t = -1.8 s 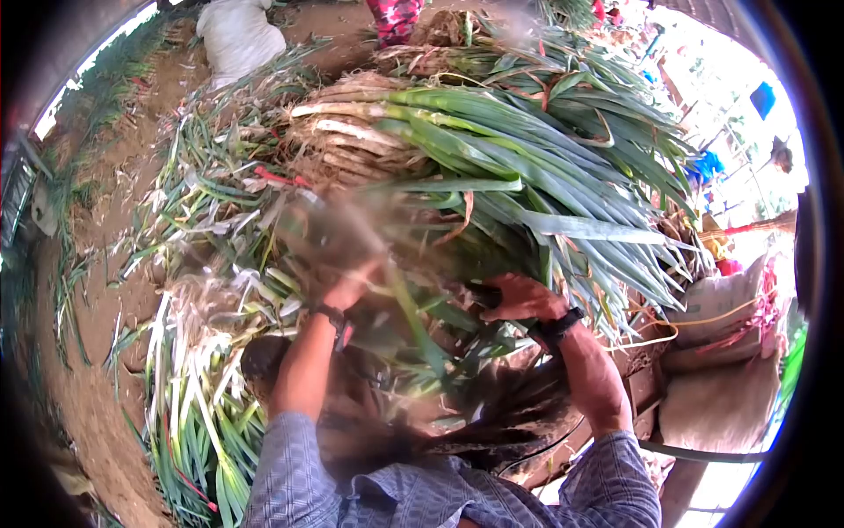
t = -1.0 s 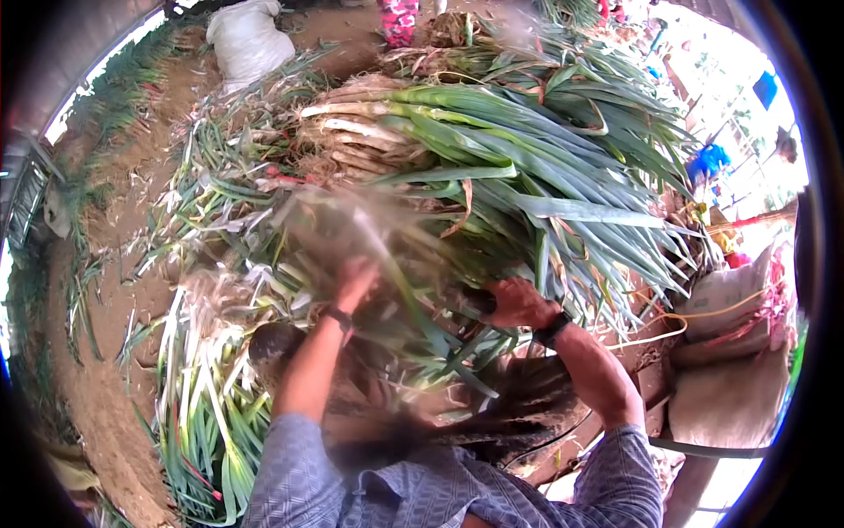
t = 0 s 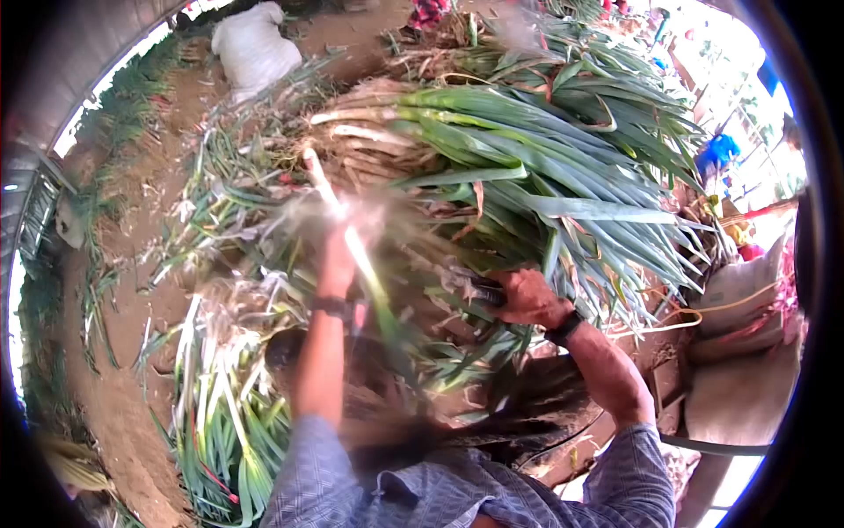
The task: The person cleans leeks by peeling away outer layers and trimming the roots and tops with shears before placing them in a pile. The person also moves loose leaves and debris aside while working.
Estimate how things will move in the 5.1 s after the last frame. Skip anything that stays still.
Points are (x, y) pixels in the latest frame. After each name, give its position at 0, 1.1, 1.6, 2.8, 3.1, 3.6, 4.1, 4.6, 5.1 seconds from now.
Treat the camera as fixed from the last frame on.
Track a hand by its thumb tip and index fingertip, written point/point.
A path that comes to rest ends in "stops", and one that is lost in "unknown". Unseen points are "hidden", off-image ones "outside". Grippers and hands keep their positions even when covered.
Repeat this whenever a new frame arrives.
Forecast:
leek with white stalk and green leaves: (373, 284) (416, 280) (424, 296) (432, 305) (425, 301) (366, 273) (359, 264) (381, 248) (398, 256)
black-handled metal trimming tool: (480, 289) (460, 265) (459, 266) (464, 279) (470, 279) (478, 306) (483, 309) (465, 296) (454, 273)
left hand: (343, 217)/(350, 212) (375, 216)/(382, 214) (400, 241)/(397, 238) (409, 258)/(416, 258) (386, 244)/(394, 250) (274, 221)/(297, 228) (273, 222)/(291, 228) (306, 212)/(345, 199) (333, 209)/(364, 200)
right hand: (485, 308)/(487, 279) (471, 289)/(473, 256) (470, 284)/(471, 251) (469, 296)/(471, 261) (471, 299)/(471, 264) (493, 324)/(486, 291) (499, 326)/(493, 298) (480, 311)/(479, 283) (464, 295)/(465, 263)

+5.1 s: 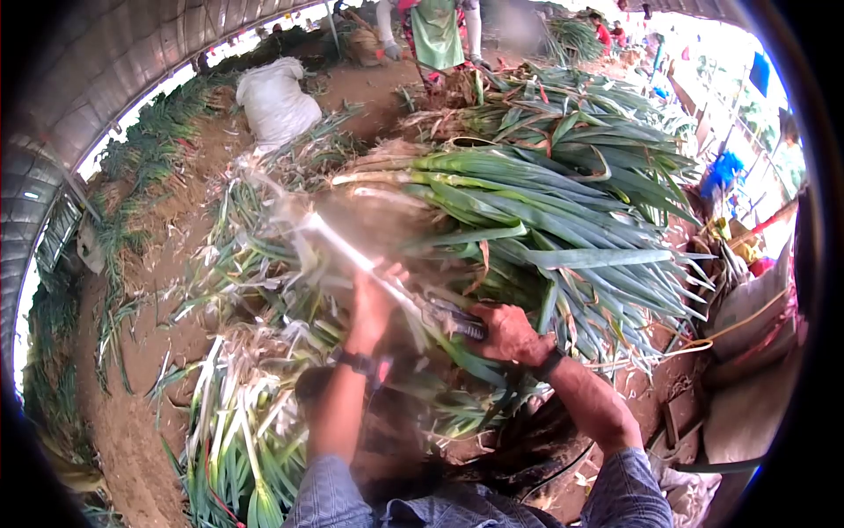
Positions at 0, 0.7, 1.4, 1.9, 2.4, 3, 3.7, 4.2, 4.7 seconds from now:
leek with white stalk and green leaves: (411, 309) (248, 310) hidden hidden hidden hidden hidden hidden hidden
black-handled metal trimming tool: (462, 323) (500, 332) (553, 318) (542, 327) (541, 345) (499, 330) (467, 317) (485, 310) (522, 339)
leek with white stalk and green leaves: hidden hidden (435, 301) (465, 312) (458, 326) (447, 322) (441, 326) (457, 324) (437, 324)
left hand: (354, 267)/(381, 259) (168, 245)/(184, 250) (351, 278)/(359, 282) (427, 283)/(426, 285) (417, 299)/(427, 299) (396, 286)/(423, 286) (431, 298)/(442, 299) (417, 283)/(420, 288) (374, 285)/(370, 288)
right hand: (471, 343)/(472, 315) (506, 352)/(507, 326) (560, 343)/(565, 323) (548, 345)/(551, 326) (552, 357)/(548, 337) (504, 344)/(500, 320) (474, 328)/(467, 301) (483, 330)/(476, 298) (528, 362)/(519, 335)

